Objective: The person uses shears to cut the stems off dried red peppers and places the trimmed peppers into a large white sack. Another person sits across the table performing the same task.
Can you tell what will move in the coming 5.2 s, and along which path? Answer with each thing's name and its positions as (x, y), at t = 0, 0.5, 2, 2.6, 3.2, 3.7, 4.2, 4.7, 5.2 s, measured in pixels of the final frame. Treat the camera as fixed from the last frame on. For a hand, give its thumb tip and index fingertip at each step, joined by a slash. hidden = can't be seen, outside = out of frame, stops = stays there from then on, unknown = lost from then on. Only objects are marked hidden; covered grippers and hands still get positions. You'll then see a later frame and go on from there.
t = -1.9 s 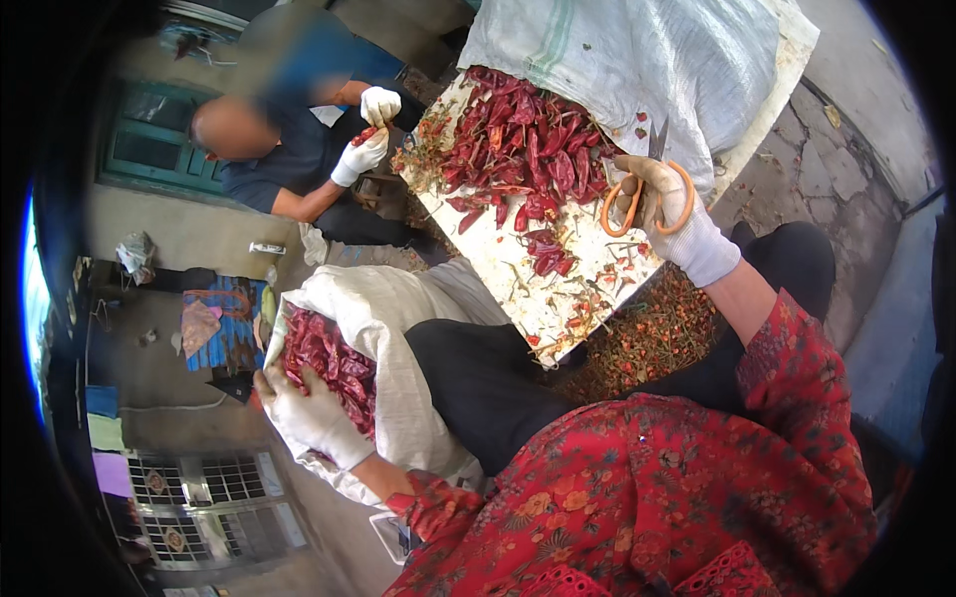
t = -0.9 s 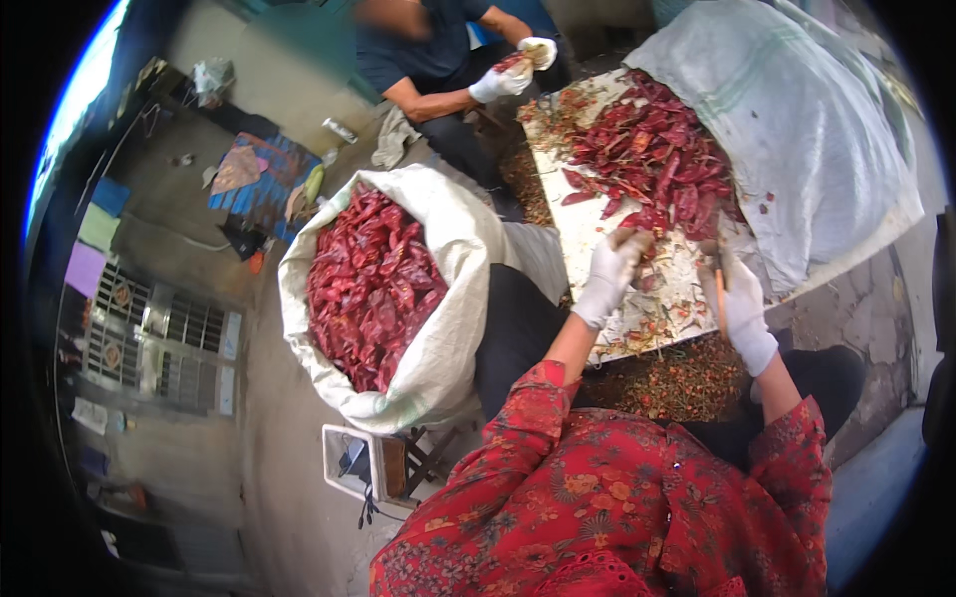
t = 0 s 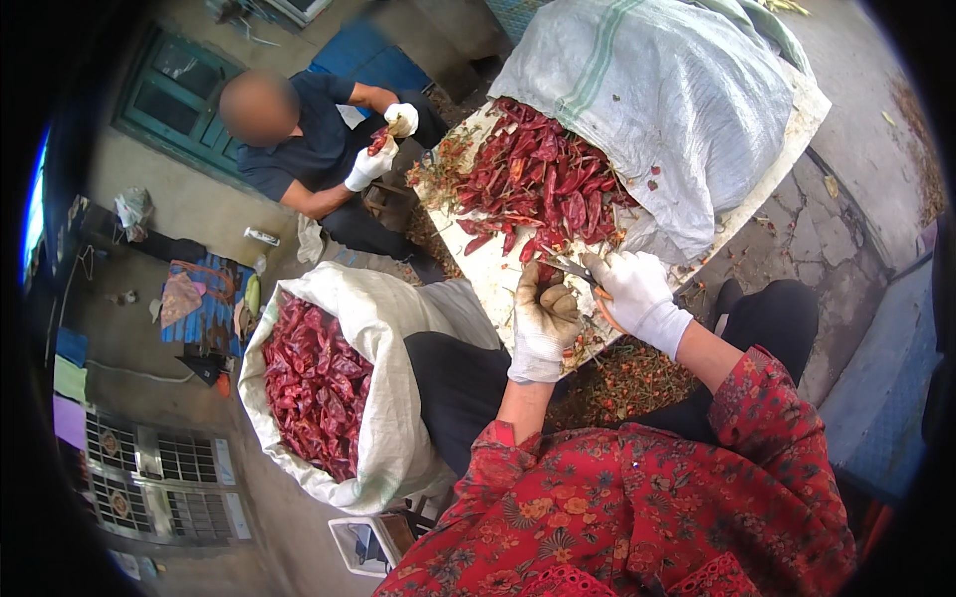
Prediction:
orange-handled shears: (593, 282) (594, 290) (584, 306) (596, 290) (615, 273) (607, 273) (602, 280) (597, 283) (632, 245)
handful of dried red peppers: (547, 275) (552, 270) (548, 285) (543, 279) (535, 267) (529, 263) (544, 264) (555, 263) (507, 291)
left hand: (528, 260)/(540, 267) (564, 281)/(541, 255) (547, 297)/(544, 275) (543, 288)/(535, 270) (547, 276)/(551, 263) (543, 260)/(532, 249) (555, 274)/(549, 255) (556, 272)/(554, 259) (516, 291)/(513, 280)
right hand: (600, 289)/(599, 266) (600, 296)/(609, 291) (588, 315)/(589, 298) (601, 295)/(597, 275) (616, 272)/(613, 247) (613, 277)/(613, 258) (610, 289)/(618, 281) (594, 285)/(581, 300) (617, 242)/(603, 246)

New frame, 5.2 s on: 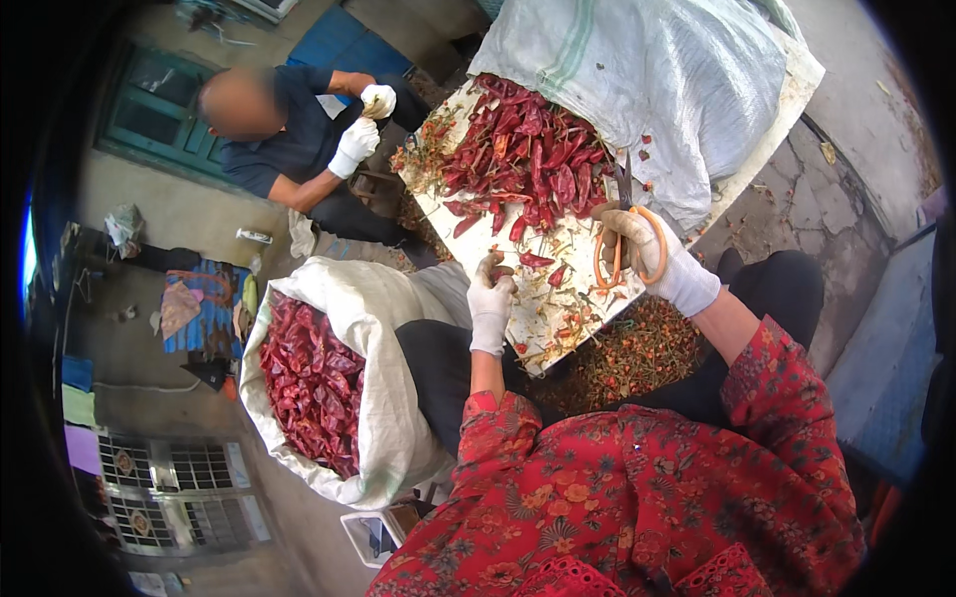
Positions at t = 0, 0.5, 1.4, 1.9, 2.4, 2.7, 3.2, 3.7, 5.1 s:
orange-handled shears: (626, 218) (615, 226) (600, 255) (594, 264) (633, 202) (618, 220) (591, 262) (591, 258) (621, 207)
handful of dried red peppers: (499, 272) (524, 258) (557, 277) (552, 282) (512, 272) (552, 279) (514, 278) (551, 285) (438, 238)
small dried red pepper: (557, 275) (557, 275) (557, 275) (557, 275) (557, 275) (558, 276) (516, 248) hidden hidden
left hand: (509, 271)/(505, 260) (538, 254)/(525, 253) (561, 252)/(561, 248) (549, 261)/(551, 250) (528, 274)/(520, 262) (565, 284)/(550, 273) (503, 243)/(515, 243) (527, 246)/(549, 246) (448, 241)/(435, 223)
right hand: (610, 215)/(596, 219) (596, 231)/(598, 236) (608, 261)/(605, 241) (603, 272)/(595, 246) (612, 209)/(608, 208) (602, 227)/(604, 220) (599, 264)/(591, 243) (601, 262)/(588, 230) (603, 209)/(600, 200)

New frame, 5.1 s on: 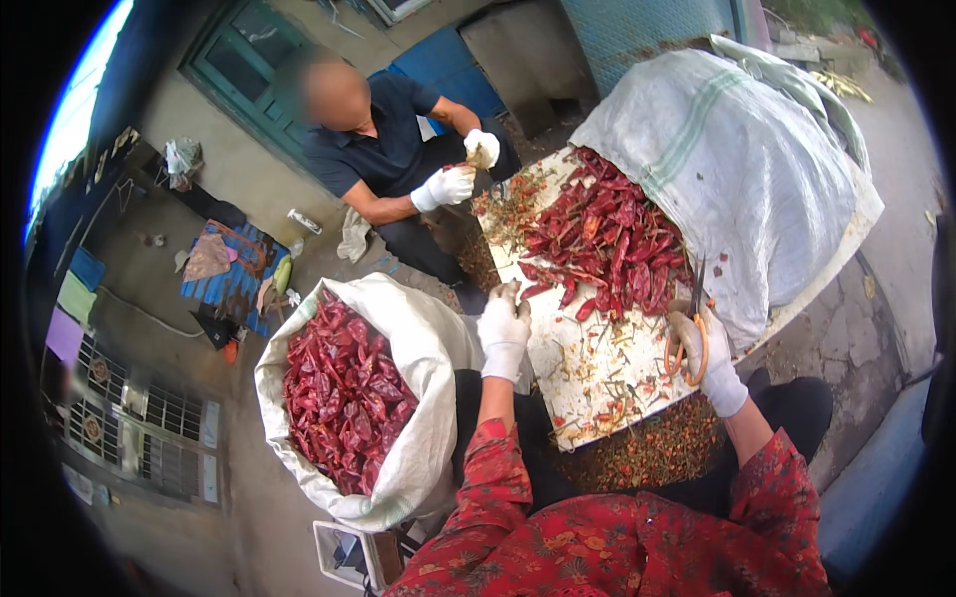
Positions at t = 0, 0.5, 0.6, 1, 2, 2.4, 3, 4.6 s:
orange-handled shears: (693, 319) (680, 320) (681, 321) (665, 335) (659, 362) (690, 352) (690, 327) (708, 323)
handful of dried red peppers: (515, 300) (557, 311) (565, 314) (596, 322) (609, 325) (634, 351) (586, 337) (573, 339)
left hand: (525, 305)/(517, 284) (564, 307)/(555, 277) (579, 317)/(571, 287) (602, 321)/(597, 306) (618, 334)/(613, 313) (621, 335)/(626, 337) (595, 347)/(584, 325) (591, 333)/(590, 323)
right hand: (678, 318)/(676, 308) (660, 324)/(659, 313) (659, 324)/(658, 315) (658, 337)/(666, 330) (648, 369)/(641, 375) (700, 325)/(667, 328) (678, 323)/(668, 326) (709, 308)/(679, 304)

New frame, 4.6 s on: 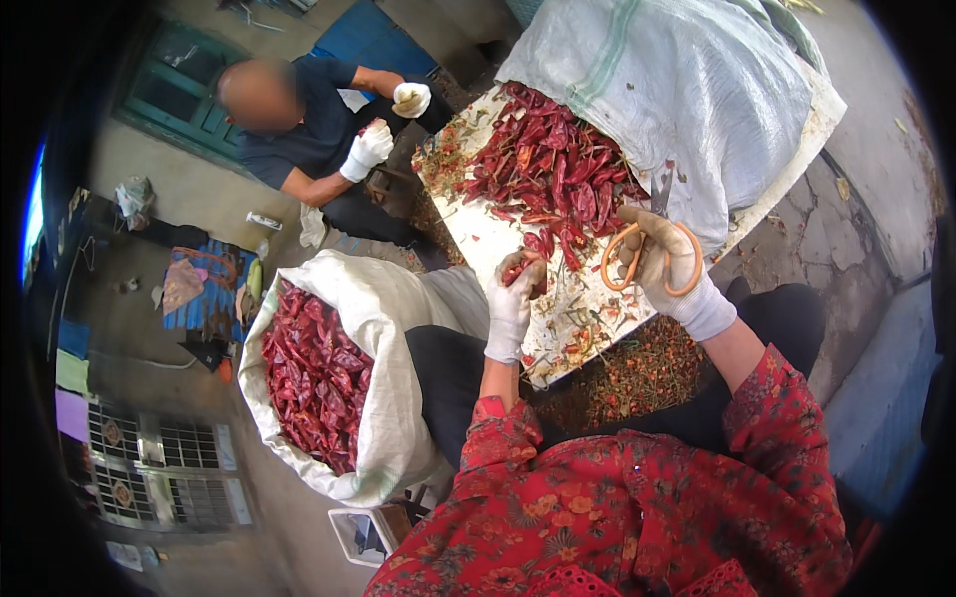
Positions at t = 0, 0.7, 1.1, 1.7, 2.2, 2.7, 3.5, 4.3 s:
orange-handled shears: (656, 230) (635, 246) (614, 279) (643, 226) (610, 270) (605, 283) (657, 231) (621, 270)
handful of dried red peppers: (518, 272) (545, 254) (555, 257) (550, 266) (548, 267) (538, 271) (502, 248) (544, 265)
left hand: (536, 261)/(534, 252) (565, 255)/(554, 239) (569, 258)/(560, 242) (570, 262)/(564, 253) (571, 263)/(566, 251) (563, 263)/(555, 257) (516, 242)/(504, 240) (563, 266)/(540, 246)
right hand: (653, 213)/(621, 215) (612, 249)/(613, 247) (618, 282)/(626, 278) (620, 230)/(614, 224) (615, 274)/(607, 250) (605, 287)/(608, 277) (638, 231)/(634, 222) (627, 278)/(624, 257)

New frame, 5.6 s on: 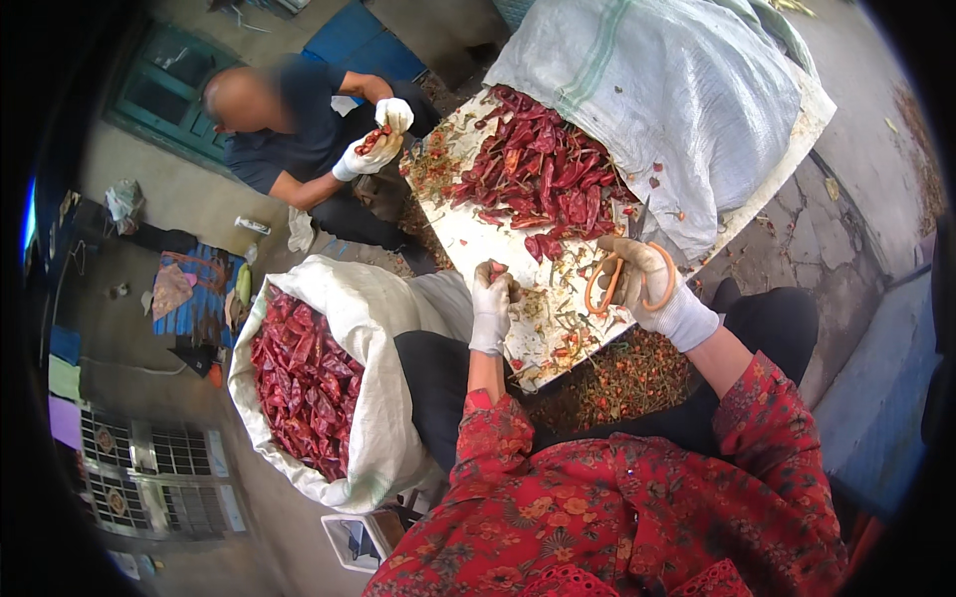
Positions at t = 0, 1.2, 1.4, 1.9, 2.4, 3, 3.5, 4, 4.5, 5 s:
orange-handled shears: (632, 257) (587, 285) (585, 288) (594, 273) (599, 272) (595, 284) (612, 253) (594, 279) (591, 285) (633, 243)
handful of dried red peppers: (496, 273) (525, 271) (523, 272) (515, 268) (507, 271) (522, 271) (504, 261) (537, 267) (530, 268) (544, 256)
left hand: (510, 270)/(502, 265) (539, 269)/(523, 251) (539, 272)/(518, 249) (533, 262)/(522, 248) (523, 266)/(512, 252) (525, 269)/(529, 254) (513, 257)/(512, 247) (550, 270)/(543, 252) (545, 261)/(529, 250) (551, 271)/(554, 256)
right hand: (626, 239)/(603, 244) (593, 288)/(599, 280) (584, 296)/(592, 292) (604, 276)/(593, 254) (614, 269)/(601, 245) (602, 292)/(590, 265) (623, 261)/(615, 227) (601, 285)/(590, 258) (593, 287)/(600, 281) (614, 246)/(614, 233)

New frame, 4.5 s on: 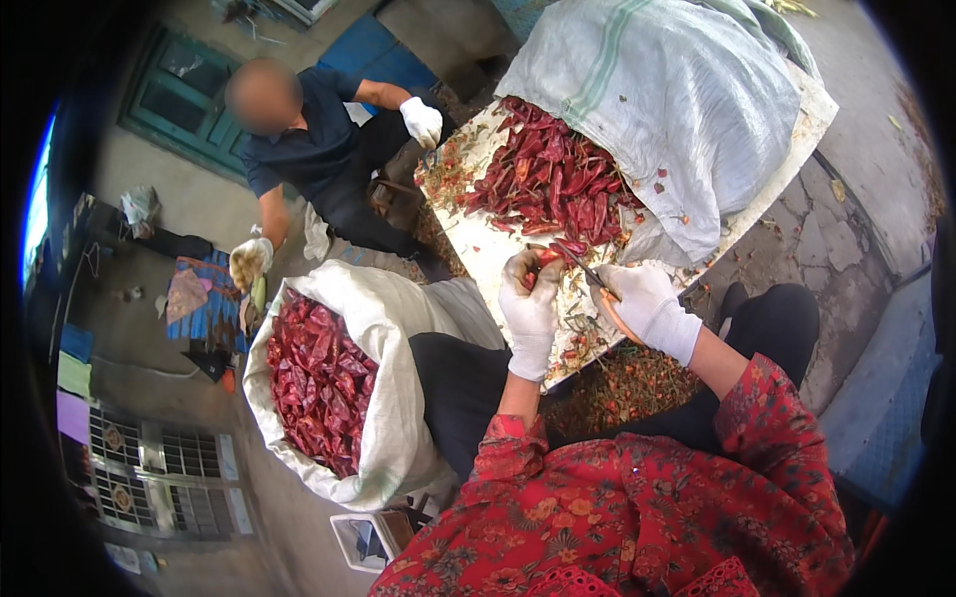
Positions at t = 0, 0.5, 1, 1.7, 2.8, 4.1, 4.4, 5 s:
orange-handled shears: (599, 287) (639, 246) (622, 263) (605, 277) (663, 232) (605, 280) (599, 285) (671, 233)
handful of dried red peppers: (541, 270) (556, 261) (545, 256) (544, 269) (532, 285) (551, 274) (553, 277) (354, 315)
left hand: (555, 263)/(540, 253) (562, 276)/(566, 261) (557, 270)/(556, 252) (556, 265)/(556, 257) (532, 271)/(527, 259) (561, 269)/(550, 255) (562, 270)/(554, 262) (366, 304)/(350, 297)
right hand: (601, 287)/(608, 283) (621, 249)/(621, 236) (608, 265)/(611, 251) (612, 284)/(613, 262) (658, 210)/(634, 209) (616, 285)/(618, 272) (600, 298)/(611, 293) (665, 214)/(645, 209)

